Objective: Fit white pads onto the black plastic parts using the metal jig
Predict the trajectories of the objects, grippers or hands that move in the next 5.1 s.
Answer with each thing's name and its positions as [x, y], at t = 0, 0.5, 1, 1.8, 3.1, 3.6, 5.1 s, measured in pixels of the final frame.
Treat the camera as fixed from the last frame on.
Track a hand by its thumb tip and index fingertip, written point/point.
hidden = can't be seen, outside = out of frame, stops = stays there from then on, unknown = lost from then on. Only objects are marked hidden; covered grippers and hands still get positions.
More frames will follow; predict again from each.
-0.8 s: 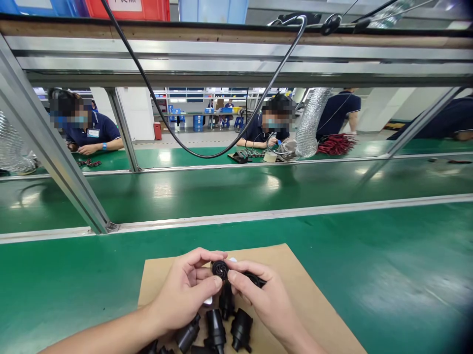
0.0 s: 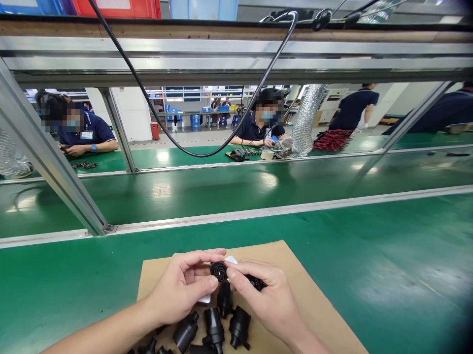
black cylindrical plastic body: [219, 271] [219, 275] [218, 278] [220, 278] [223, 281] [221, 282] [217, 277]
black plastic cap with nozzle: [255, 283] [255, 285] [254, 288] [256, 290] [256, 296] hidden [247, 295]
left hand: [221, 282]/[225, 260] [221, 282]/[227, 264] [224, 285]/[230, 268] [221, 277]/[231, 265] [226, 283]/[234, 268] [225, 278]/[231, 265] [218, 272]/[224, 260]
right hand: [227, 268]/[228, 288] [228, 271]/[226, 288] [228, 272]/[225, 289] [231, 275]/[227, 287] [236, 277]/[229, 283] [237, 280]/[227, 275] [218, 317]/[229, 273]

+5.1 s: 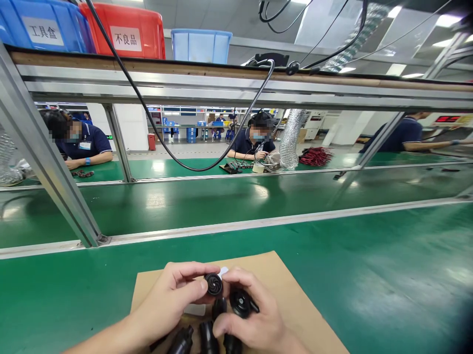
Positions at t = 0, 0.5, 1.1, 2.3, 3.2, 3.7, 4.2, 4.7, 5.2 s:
black cylindrical plastic body: [213, 285] [214, 290] [217, 294] [218, 301] [217, 311] [218, 319] [219, 328] [219, 332] [216, 329]
left hand: [214, 279]/[220, 270] [215, 286]/[223, 273] [217, 298]/[224, 279] [226, 317]/[226, 289] [223, 330]/[233, 300] [221, 341]/[232, 290] [222, 347]/[223, 316] outside/[227, 288] outside/[226, 301]
right hand: [214, 325]/[224, 282] [226, 294]/[223, 284] [227, 300]/[226, 293] [235, 317]/[225, 320] [240, 319]/[228, 314] [240, 327]/[231, 321] [212, 349]/[220, 317] outside/[218, 321] [223, 340]/[217, 321]

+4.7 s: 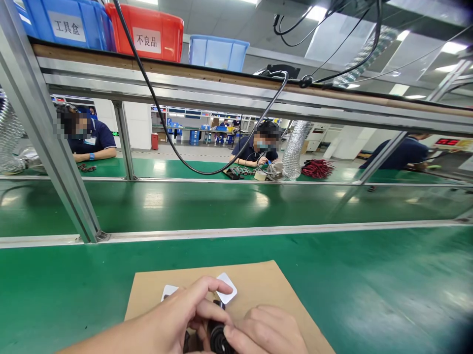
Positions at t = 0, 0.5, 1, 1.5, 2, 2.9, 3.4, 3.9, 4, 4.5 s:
black cylindrical plastic body: [220, 339] [218, 336] [216, 303] [201, 272] [178, 253] stops
black plastic cap with nozzle: hidden hidden [249, 300] [234, 257] [231, 248] [231, 250] [221, 255] [209, 263] [204, 264] [212, 277]
left hand: outside/[229, 295] outside/[229, 308] [216, 318]/[223, 294] [207, 279]/[208, 266] [180, 256]/[185, 250] [177, 234]/[178, 234] unknown
right hand: outside/[219, 328] [225, 348]/[220, 328] [243, 302]/[236, 270] [234, 245]/[225, 246] [231, 250]/[222, 240] [226, 246]/[224, 251] unknown

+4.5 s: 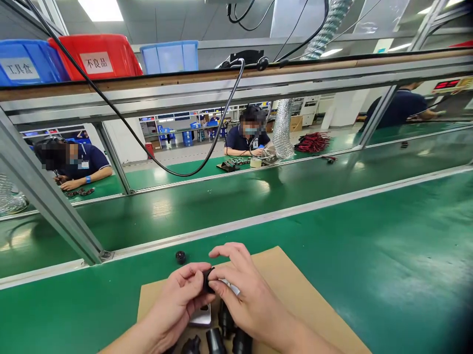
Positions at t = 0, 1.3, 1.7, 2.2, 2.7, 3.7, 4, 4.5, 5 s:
left hand: [207, 271]/[210, 267] [203, 269]/[206, 266] [202, 270]/[205, 267] [205, 271]/[209, 270] [208, 275]/[212, 277] [201, 270]/[206, 279] [197, 266]/[206, 274] [207, 273]/[211, 282] [209, 278]/[213, 277]
right hand: [220, 277]/[213, 287] [219, 287]/[211, 286] [214, 291]/[207, 290] [218, 284]/[212, 294] [218, 284]/[211, 294] [220, 297]/[204, 290] [216, 290]/[201, 277] [214, 286]/[205, 276] [221, 280]/[209, 267]

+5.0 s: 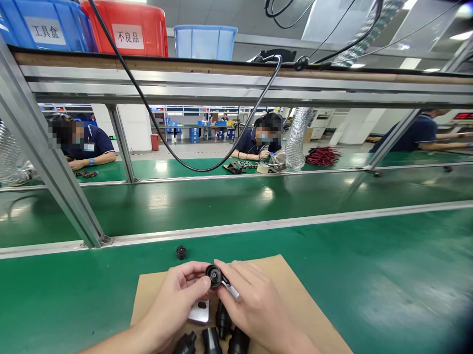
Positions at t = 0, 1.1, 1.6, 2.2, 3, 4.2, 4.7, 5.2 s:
black cylindrical plastic body: [181, 253] [181, 253] [179, 251] [197, 259] [199, 264] stops
black plastic cap with nozzle: [214, 276] [211, 278] [221, 264] [216, 286] [212, 293] [209, 298] stops
left hand: [217, 275]/[217, 274] [210, 276]/[211, 263] [185, 259]/[185, 250] [206, 269]/[203, 251] [200, 264]/[206, 251] [203, 273]/[206, 254] [197, 264]/[208, 253] [197, 265]/[208, 254]
right hand: [226, 278]/[214, 263] [216, 283]/[207, 265] [225, 269]/[219, 257] [223, 291]/[216, 275] [221, 298]/[209, 280] [226, 293]/[210, 283] unknown

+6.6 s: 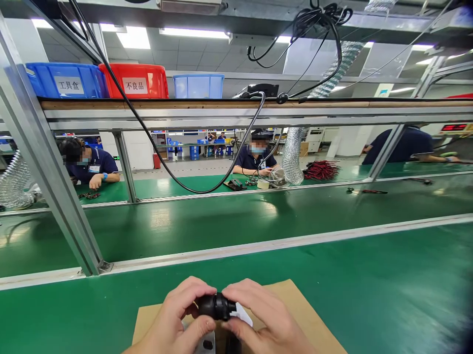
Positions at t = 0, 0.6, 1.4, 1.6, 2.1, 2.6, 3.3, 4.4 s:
black cylindrical plastic body: [207, 306] [207, 309] [204, 311] [203, 311] [206, 317] [204, 314] [206, 314] [209, 317]
black plastic cap with nozzle: [223, 307] [219, 310] [221, 311] [217, 312] [223, 317] [219, 315] [223, 314] [223, 318]
left hand: [214, 315]/[219, 297] [208, 321]/[211, 294] [208, 321]/[216, 296] [210, 322]/[214, 296] [210, 329]/[220, 304] [212, 328]/[219, 301] [215, 329]/[220, 305] [212, 325]/[221, 304]
right hand: [236, 311]/[225, 299] [239, 310]/[221, 303] [230, 325]/[222, 300] [238, 315]/[221, 309] [231, 332]/[220, 307] [237, 314]/[218, 309] [229, 326]/[219, 310] [235, 324]/[220, 307]

